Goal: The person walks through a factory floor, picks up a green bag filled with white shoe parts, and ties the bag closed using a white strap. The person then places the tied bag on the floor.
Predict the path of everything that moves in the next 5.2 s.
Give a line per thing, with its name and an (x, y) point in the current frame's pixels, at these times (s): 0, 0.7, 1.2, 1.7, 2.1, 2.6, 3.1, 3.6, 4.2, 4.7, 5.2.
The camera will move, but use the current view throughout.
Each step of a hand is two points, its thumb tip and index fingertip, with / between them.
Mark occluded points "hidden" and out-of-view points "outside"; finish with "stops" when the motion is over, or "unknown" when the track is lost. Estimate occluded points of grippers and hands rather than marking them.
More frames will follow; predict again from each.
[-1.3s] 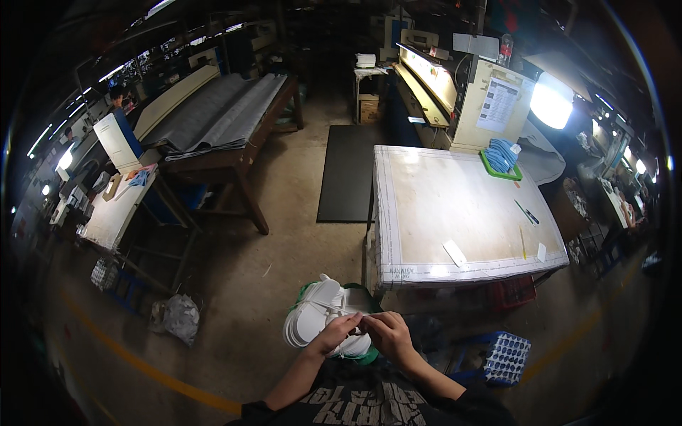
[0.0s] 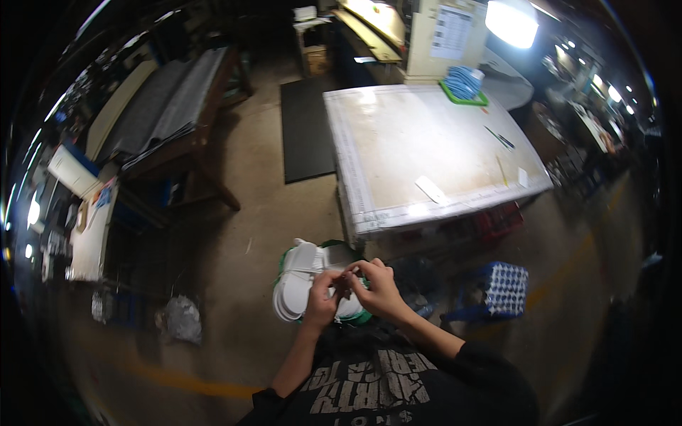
white tying strap: (347, 276) (354, 273) (349, 275) (341, 274) (342, 279) (343, 279) (339, 269) (340, 267) (341, 257) (332, 258) (344, 253)
left hand: (344, 285)/(344, 277) (344, 281)/(342, 282) (337, 281)/(339, 280) (339, 285)/(335, 280) (341, 290)/(339, 282) (333, 292)/(332, 284) (331, 288)/(334, 281) (336, 280)/(335, 280) (321, 263)/(323, 266) (314, 274)/(311, 272) (327, 311)/(320, 301)
right hand: (349, 278)/(348, 274) (349, 272)/(347, 270) (347, 279)/(345, 276) (344, 284)/(341, 279) (348, 283)/(344, 281) (342, 287)/(339, 281) (340, 285)/(337, 279) (346, 283)/(343, 277) (341, 275)/(340, 265) (391, 212)/(403, 193) (428, 196)/(434, 192)

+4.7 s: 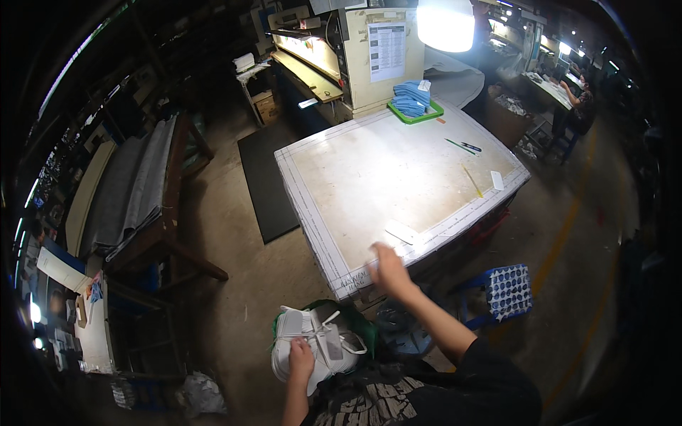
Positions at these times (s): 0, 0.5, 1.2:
white paper label card: (401, 231) (397, 230) (451, 191)
left hand: (308, 342)/(306, 339) (333, 369)/(323, 360) (281, 392)/(278, 396)
right hand: (366, 269)/(373, 247) (402, 236)/(407, 229) (468, 196)/(467, 192)

